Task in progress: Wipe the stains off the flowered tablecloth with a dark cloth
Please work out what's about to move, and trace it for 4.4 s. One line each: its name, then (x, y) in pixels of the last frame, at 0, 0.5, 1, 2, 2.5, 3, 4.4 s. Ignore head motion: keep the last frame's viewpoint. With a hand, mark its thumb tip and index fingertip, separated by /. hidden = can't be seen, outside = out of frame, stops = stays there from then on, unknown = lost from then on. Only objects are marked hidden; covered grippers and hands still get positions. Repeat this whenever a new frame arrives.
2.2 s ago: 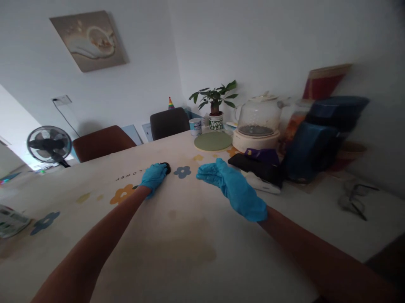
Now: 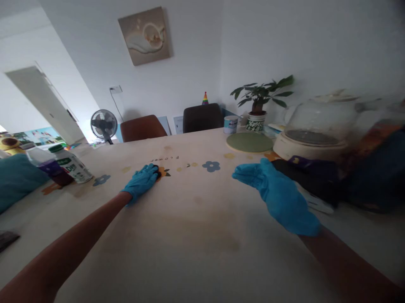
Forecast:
dark cloth: (156, 173) (116, 169) (162, 160) (119, 168) (147, 158) (172, 148) (124, 175)
left hand: (157, 174)/(158, 168) (133, 160)/(124, 162) (166, 159)/(167, 161) (133, 159)/(128, 161) unknown
right hand: (258, 153)/(242, 168) (255, 159)/(240, 170) (251, 162)/(236, 173) (248, 164)/(237, 176) (253, 178)/(239, 180) (251, 176)/(238, 181) (240, 166)/(232, 182)

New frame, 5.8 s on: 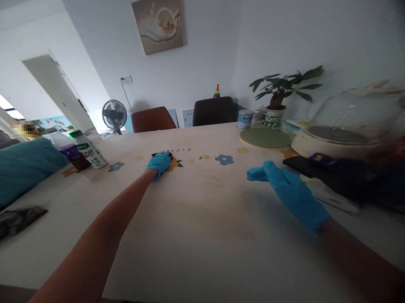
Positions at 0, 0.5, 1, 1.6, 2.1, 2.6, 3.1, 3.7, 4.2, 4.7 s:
dark cloth: (165, 157) (150, 153) (165, 181) (219, 187) (200, 147) (183, 148) (201, 184) (235, 213) (181, 156) (144, 157)
left hand: (169, 157)/(170, 157) (154, 153)/(154, 154) (166, 188)/(170, 178) (218, 194)/(227, 184) (204, 147)/(203, 144) (188, 150)/(188, 148) (196, 188)/(204, 181) (235, 225)/(244, 213) (183, 157)/(184, 154) (148, 155)/(148, 157)
right hand: (263, 161)/(250, 176) (263, 163)/(250, 174) (258, 162)/(248, 176) (264, 158)/(252, 175) (264, 160)/(251, 174) (258, 164)/(249, 176) (256, 161)/(248, 176) (257, 161)/(248, 176) (255, 165)/(247, 179) (257, 166)/(247, 179)

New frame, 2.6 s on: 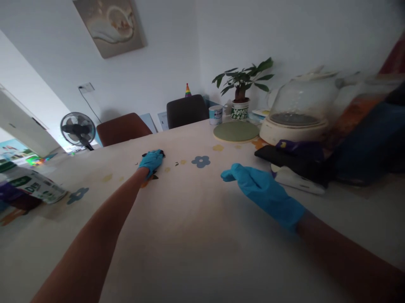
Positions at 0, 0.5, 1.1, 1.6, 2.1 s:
dark cloth: (158, 156) (179, 194) (217, 220) (156, 165) (113, 175)
left hand: (163, 157)/(164, 154) (174, 200)/(182, 190) (218, 235)/(226, 218) (158, 166)/(160, 162) (118, 172)/(119, 173)

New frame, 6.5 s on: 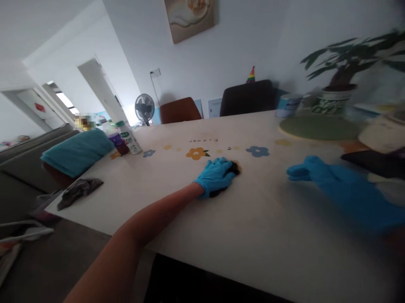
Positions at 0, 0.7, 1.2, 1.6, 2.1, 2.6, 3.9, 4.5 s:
dark cloth: (230, 172) (176, 164) (223, 166) (278, 192) (239, 158) hidden (231, 147) (183, 147)
left hand: (233, 175)/(232, 168) (180, 155)/(180, 156) (227, 160)/(232, 158) (281, 192)/(289, 183) (247, 149)/(247, 146) unknown
right hand: (304, 160)/(289, 174) (309, 156)/(295, 172) (311, 154)/(299, 170) (326, 143)/(303, 163) (334, 147)/(298, 148) (323, 148)/(297, 145) (314, 154)/(286, 159) (315, 153)/(287, 161)

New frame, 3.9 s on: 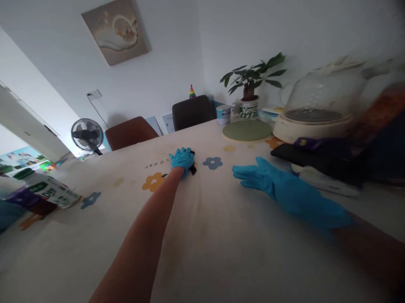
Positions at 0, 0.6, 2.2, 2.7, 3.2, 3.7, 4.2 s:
dark cloth: (190, 162) (140, 173) (153, 174) (148, 180) (153, 214) (163, 215) (180, 182)
left hand: (191, 154)/(190, 151) (141, 165)/(142, 165) (156, 160)/(154, 167) (147, 167)/(148, 172) (156, 196)/(156, 200) (169, 202)/(162, 209) (181, 169)/(176, 178)
right hand: (252, 159)/(235, 167) (252, 158)/(236, 170) (252, 158)/(236, 169) (250, 159)/(234, 170) (249, 158)/(233, 166) (235, 166)/(231, 179) (233, 167)/(226, 180)

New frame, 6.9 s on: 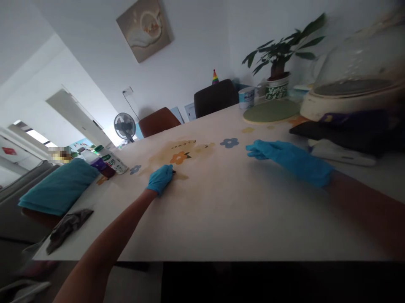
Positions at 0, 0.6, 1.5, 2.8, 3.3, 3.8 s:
dark cloth: (171, 173) (190, 177) (202, 176) (230, 191) (274, 189) (294, 176)
left hand: (171, 168)/(170, 174) (188, 172)/(186, 180) (206, 161)/(201, 168) (226, 193)/(233, 185) (275, 186)/(279, 178) (297, 168)/(297, 168)
right hand: (255, 146)/(241, 145) (253, 152)/(243, 154) (300, 104)/(271, 127) (311, 99)/(276, 119) (325, 95)/(281, 108) (348, 87)/(292, 103)

